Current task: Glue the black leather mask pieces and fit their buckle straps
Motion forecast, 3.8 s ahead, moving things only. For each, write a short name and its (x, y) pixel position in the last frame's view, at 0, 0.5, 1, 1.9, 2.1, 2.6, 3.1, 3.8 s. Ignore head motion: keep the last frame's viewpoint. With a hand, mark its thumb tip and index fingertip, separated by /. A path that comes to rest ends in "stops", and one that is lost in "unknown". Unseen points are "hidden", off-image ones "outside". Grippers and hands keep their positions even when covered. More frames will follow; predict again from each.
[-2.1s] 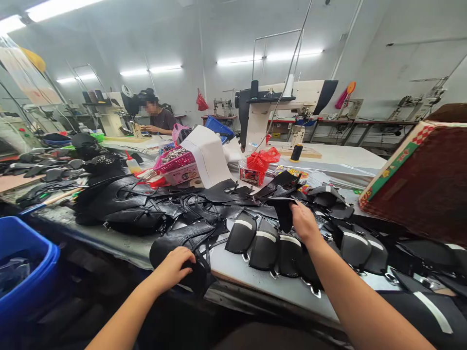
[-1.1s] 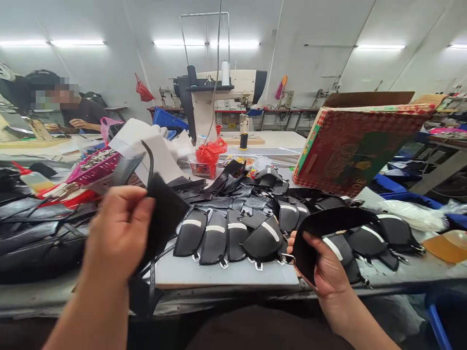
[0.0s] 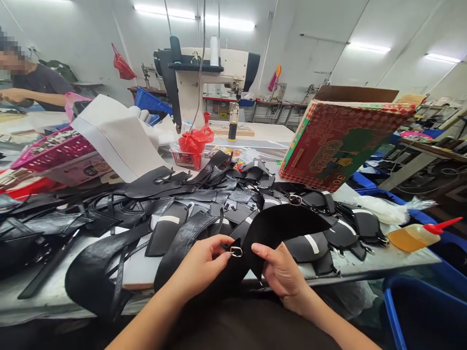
small black leather piece with buckle and white tape: (277, 228) (277, 220) (278, 223) (275, 224) (275, 225) (270, 220) (270, 218) (262, 218)
left hand: (232, 253)/(235, 246) (235, 257)/(242, 245) (238, 258)/(245, 245) (235, 259)/(245, 249) (236, 263)/(244, 249) (242, 242)/(237, 252) (243, 236)/(237, 243) (246, 235)/(239, 236)
right hand: (253, 245)/(250, 225) (248, 245)/(246, 227) (246, 245)/(248, 245) (243, 246)/(242, 238) (243, 246)/(243, 241) (247, 254)/(248, 237) (243, 250)/(247, 240) (245, 256)/(248, 248)

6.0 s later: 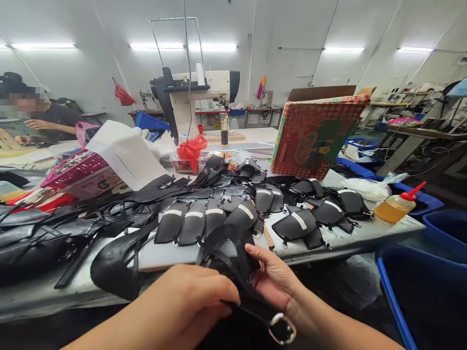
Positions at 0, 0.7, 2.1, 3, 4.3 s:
long curved black leather piece with buckle straps: (232, 264) (235, 308) (247, 279) (247, 276) (250, 258)
left hand: (226, 314)/(247, 325) (187, 331)/(185, 344) (219, 274)/(221, 280) (220, 274)/(219, 282) (226, 263)/(222, 274)
right hand: (245, 248)/(243, 242) (252, 287)/(228, 277) (246, 260)/(237, 246) (246, 260)/(240, 241) (243, 250)/(234, 236)

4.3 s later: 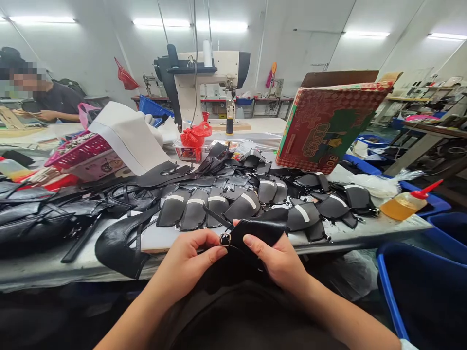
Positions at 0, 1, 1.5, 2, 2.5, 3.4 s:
long curved black leather piece with buckle straps: (252, 243) (243, 219) (249, 219) (248, 221) (250, 222) (262, 228)
left hand: (227, 246)/(222, 257) (236, 230)/(228, 241) (251, 239)/(246, 245) (248, 239)/(239, 249) (250, 241)/(245, 238) (272, 263)/(270, 268)
right hand: (245, 235)/(236, 221) (254, 233)/(260, 227) (263, 237)/(276, 227) (261, 235)/(279, 229) (260, 234)/(268, 234) (270, 232)/(269, 251)

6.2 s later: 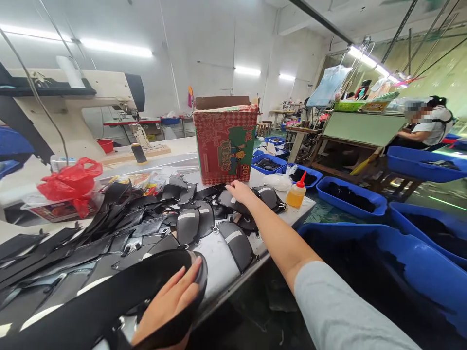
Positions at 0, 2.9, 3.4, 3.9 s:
long curved black leather piece with buckle straps: (139, 287) (228, 271) (225, 292) (233, 278)
small black leather piece with buckle and white tape: (232, 201) (247, 230) (226, 236) (227, 234)
left hand: (186, 295)/(203, 289) (220, 284)/(231, 281) unknown
right hand: (227, 187)/(231, 188) (236, 249)/(231, 246) (225, 243)/(218, 238) (228, 240)/(219, 236)

